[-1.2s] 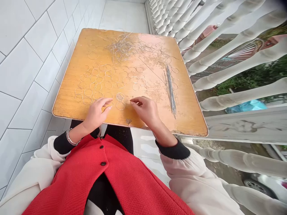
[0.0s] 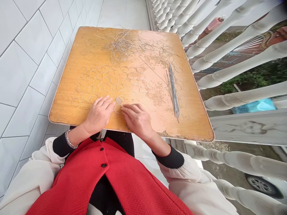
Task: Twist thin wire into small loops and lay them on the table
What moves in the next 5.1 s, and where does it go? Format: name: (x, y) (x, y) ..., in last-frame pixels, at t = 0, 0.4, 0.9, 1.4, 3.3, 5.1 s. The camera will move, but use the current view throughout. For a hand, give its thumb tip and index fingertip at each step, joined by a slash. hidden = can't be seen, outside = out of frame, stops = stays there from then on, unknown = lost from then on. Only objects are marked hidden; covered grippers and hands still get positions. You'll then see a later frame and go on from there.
left hand: (113, 110)/(116, 104) (121, 121)/(122, 110) (122, 131)/(120, 116) (118, 124)/(115, 113) (105, 102)/(109, 99) (107, 61)/(108, 59)
right hand: (124, 111)/(119, 108) (121, 110)/(114, 100) (119, 113)/(112, 100) (129, 112)/(120, 104) unknown

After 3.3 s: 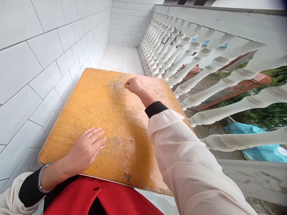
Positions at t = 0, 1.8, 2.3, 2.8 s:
left hand: (102, 144)/(106, 139) (108, 95)/(108, 93) (108, 97)/(107, 95) (107, 95)/(106, 96)

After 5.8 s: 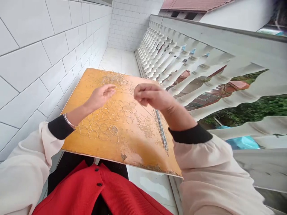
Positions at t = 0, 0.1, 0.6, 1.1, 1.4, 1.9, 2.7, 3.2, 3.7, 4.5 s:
thin silver wire piece: hidden (124, 115) (112, 170) (103, 176) (102, 176) (102, 164) (93, 161) (87, 164) (92, 158) (91, 154)
left hand: (114, 91)/(116, 89) (119, 104)/(120, 105) (110, 159)/(106, 155) (102, 157)/(100, 154) (103, 157)/(102, 157) (97, 154)/(98, 151) (101, 152)/(102, 152) (97, 147)/(96, 151) (88, 142)/(88, 146) (86, 143)/(86, 148)

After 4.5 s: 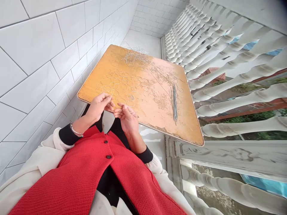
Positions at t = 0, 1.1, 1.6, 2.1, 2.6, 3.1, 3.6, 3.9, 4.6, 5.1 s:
thin silver wire piece: (114, 106) (112, 111) (114, 110) (112, 111) (113, 111) (111, 110) (112, 111) (114, 108) (114, 112) (113, 111)
left hand: (112, 97)/(112, 100) (113, 105)/(111, 109) (113, 106)/(113, 108) (111, 108)/(111, 108) (112, 110)/(113, 110) (109, 110)/(111, 114) (111, 109)/(110, 113) (112, 110)/(111, 114) (113, 106)/(113, 108) (112, 106)/(112, 108)
right hand: (124, 104)/(117, 105) (113, 111)/(111, 106) (118, 111)/(116, 110) (117, 111)/(114, 108) (116, 110)/(111, 106) (113, 109)/(108, 108) (116, 109)/(113, 110) (112, 110)/(111, 114) (114, 112)/(115, 118) (116, 110)/(115, 115)

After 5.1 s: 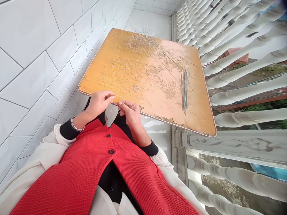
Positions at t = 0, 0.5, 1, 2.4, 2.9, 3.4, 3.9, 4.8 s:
left hand: (114, 98)/(115, 100) (111, 96)/(112, 100) (111, 98)/(113, 103) (116, 109)/(112, 112) (116, 108)/(112, 112) (115, 99)/(113, 103) stops
right hand: (118, 101)/(118, 107) (118, 101)/(118, 108) (120, 101)/(117, 106) (121, 100)/(118, 102) (122, 100)/(116, 100) (126, 100)/(123, 96) (118, 104)/(115, 103) (119, 102)/(114, 98)

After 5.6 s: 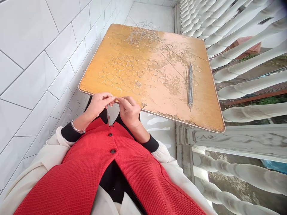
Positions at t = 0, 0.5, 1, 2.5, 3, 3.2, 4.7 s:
thin silver wire piece: (115, 101) (118, 100) (121, 101) (121, 103) (121, 103) (120, 103) (117, 101)
left hand: (116, 98)/(114, 103) (118, 99)/(115, 102) (117, 101)/(115, 104) (117, 99)/(113, 108) (119, 103)/(117, 110) (118, 101)/(118, 106) (117, 99)/(115, 102)
right hand: (121, 101)/(115, 99) (122, 97)/(119, 100) (126, 96)/(123, 100) (131, 88)/(125, 98) (130, 89)/(124, 98) (126, 90)/(122, 98) (120, 101)/(122, 106)

